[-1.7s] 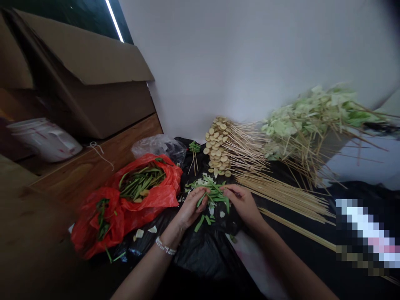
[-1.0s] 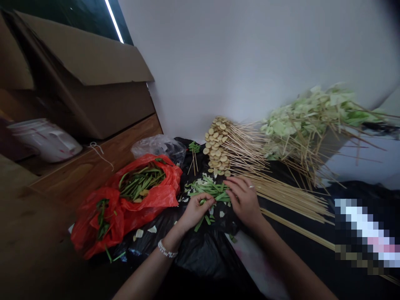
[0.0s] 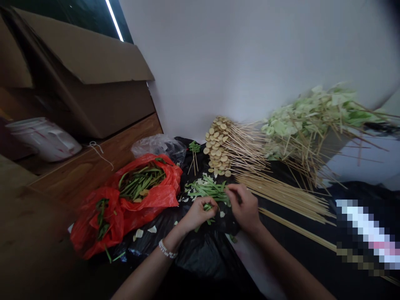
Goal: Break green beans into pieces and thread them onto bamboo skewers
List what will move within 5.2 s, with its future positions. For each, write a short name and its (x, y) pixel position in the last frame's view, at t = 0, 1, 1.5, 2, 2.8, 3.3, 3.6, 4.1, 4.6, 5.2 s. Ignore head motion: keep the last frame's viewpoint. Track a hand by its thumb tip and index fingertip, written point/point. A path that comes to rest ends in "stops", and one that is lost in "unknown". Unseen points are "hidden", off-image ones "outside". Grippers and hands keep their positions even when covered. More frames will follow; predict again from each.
green bean: (224, 197) (215, 201) (213, 199) (210, 196) hidden hidden hidden hidden hidden hidden
green bean: hidden hidden hidden hidden (218, 190) (216, 189) (218, 195) (215, 199) (214, 198) (233, 195)
handful of green bean pieces: (207, 207) (203, 205) (201, 201) (201, 200) (194, 202) (194, 195) (198, 196) (206, 205) (202, 200) (205, 204)
left hand: (219, 208)/(216, 212) (218, 203)/(216, 210) (213, 199)/(214, 205) (214, 199)/(215, 197) (199, 192)/(199, 189) (203, 189)/(206, 186) (210, 195)/(209, 194) (214, 204)/(219, 203) (212, 200)/(212, 202) (219, 207)/(215, 209)
right hand: (228, 192)/(225, 190) (222, 206)/(218, 207) (219, 202)/(216, 208) (217, 201)/(212, 186) (227, 193)/(223, 192) (228, 190)/(223, 188) (220, 198)/(217, 194) (219, 202)/(218, 203) (216, 205)/(212, 203) (236, 182)/(238, 181)

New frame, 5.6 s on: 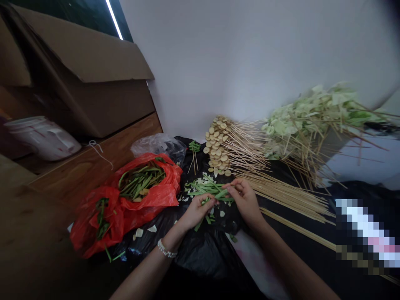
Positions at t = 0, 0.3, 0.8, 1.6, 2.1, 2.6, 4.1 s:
green bean: (221, 194) (216, 196) (216, 200) (225, 196) (222, 197) (215, 201) (211, 196)
left hand: (217, 200)/(218, 205) (215, 200)/(218, 203) (214, 205)/(216, 206) (216, 203)/(215, 211) (215, 198)/(214, 206) (218, 204)/(219, 210) (215, 198)/(214, 197)
right hand: (229, 187)/(230, 184) (221, 199)/(216, 196) (220, 202)/(219, 204) (227, 190)/(222, 190) (228, 188)/(229, 186) (223, 204)/(216, 202) (217, 199)/(213, 185)

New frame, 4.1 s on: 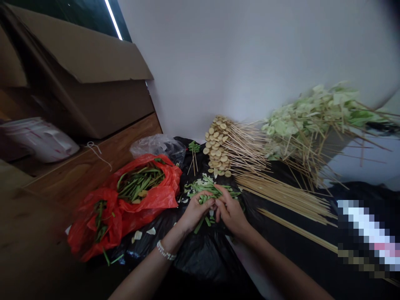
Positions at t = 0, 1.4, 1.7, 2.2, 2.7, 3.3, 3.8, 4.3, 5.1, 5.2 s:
green bean: hidden (218, 191) (213, 199) (216, 188) (223, 187) (230, 200) (225, 200) (233, 196) (223, 200) (223, 201)
handful of green bean pieces: (201, 201) (198, 208) (202, 204) (206, 206) (204, 203) (208, 207) stops
left hand: (215, 200)/(214, 198) (208, 195)/(210, 197) (213, 198)/(213, 201) (219, 206)/(219, 212) (216, 202)/(216, 207) (216, 208)/(219, 205) (215, 205)/(217, 213) (221, 208)/(224, 207) (213, 205)/(217, 206) (212, 205)/(216, 208)
right hand: (217, 201)/(213, 187) (227, 192)/(223, 192) (217, 205)/(212, 201) (221, 196)/(218, 196) (226, 195)/(224, 197) (219, 204)/(218, 204) (223, 200)/(217, 196) (245, 180)/(243, 179) (218, 205)/(218, 207) (218, 206)/(218, 208)

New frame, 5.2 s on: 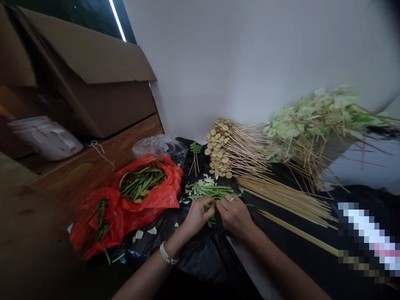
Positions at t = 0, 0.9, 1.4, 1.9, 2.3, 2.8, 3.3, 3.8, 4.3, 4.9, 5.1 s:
green bean: (224, 202) (234, 196) (224, 198) (221, 197) (209, 213) (198, 203) (196, 201) hidden hidden hidden hidden
green bean: hidden hidden hidden hidden hidden hidden hidden hidden (217, 192) (201, 194) (202, 185)
handful of green bean pieces: (207, 208) (205, 204) (206, 206) (205, 208) (204, 207) (196, 206) (195, 206) (192, 206) (214, 214) (213, 221) (213, 221)
left hand: (213, 205)/(217, 208) (219, 204)/(214, 210) (219, 206)/(219, 214) (216, 200)/(217, 210) (217, 203)/(218, 214) (203, 189)/(203, 197) (199, 186)/(198, 195) (198, 187)/(198, 189) (227, 219)/(226, 217) (215, 198)/(217, 204) (209, 193)/(213, 201)
right hand: (219, 207)/(219, 209) (246, 180)/(242, 180) (230, 188)/(228, 189) (231, 188)/(228, 190) (225, 193)/(223, 196) (221, 197)/(226, 199) (219, 199)/(216, 201) (217, 200)/(212, 199) (231, 187)/(229, 185) (218, 199)/(220, 198) (218, 199)/(218, 201)

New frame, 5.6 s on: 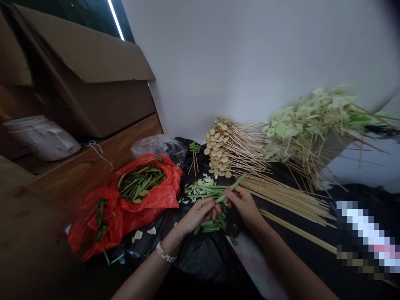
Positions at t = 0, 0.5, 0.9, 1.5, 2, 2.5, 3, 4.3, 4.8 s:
green bean: (231, 188) (226, 194) (223, 198) (222, 196) (224, 200) (220, 201) (208, 205) hidden hidden
left hand: (216, 201)/(221, 214) (213, 206)/(212, 214) (203, 198)/(202, 204) (207, 192)/(208, 202) (215, 200)/(217, 210) (219, 205)/(218, 215) (201, 188)/(206, 197) (200, 189)/(202, 188) (195, 186)/(195, 190)
right hand: (225, 191)/(224, 193) (221, 196)/(220, 198) (219, 199)/(214, 195) (220, 198)/(215, 195) (224, 196)/(225, 197) (224, 193)/(225, 196) (218, 202)/(211, 200) (238, 185)/(233, 176) (225, 192)/(223, 190)

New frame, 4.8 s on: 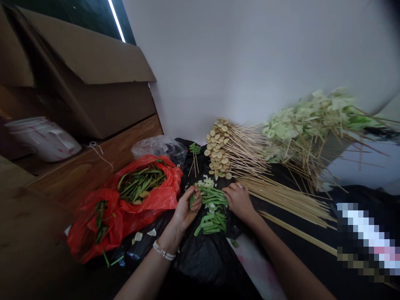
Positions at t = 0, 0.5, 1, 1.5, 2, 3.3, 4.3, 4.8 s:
green bean: (216, 190) (215, 188) (216, 193) (224, 201) (217, 202) (228, 207) (230, 198) (240, 185)
left hand: (196, 188)/(195, 192) (199, 189)/(200, 186) (212, 199)/(214, 197) (213, 201)/(213, 207) (210, 198)/(210, 204) (212, 202)/(208, 209) (209, 194)/(208, 202) (187, 185)/(188, 190)
right hand: (226, 193)/(223, 191) (232, 189)/(227, 190) (220, 200)/(218, 198) (219, 202)/(217, 202) (216, 200)/(212, 200) (214, 207)/(207, 199) (230, 188)/(228, 187) (248, 177)/(245, 179)

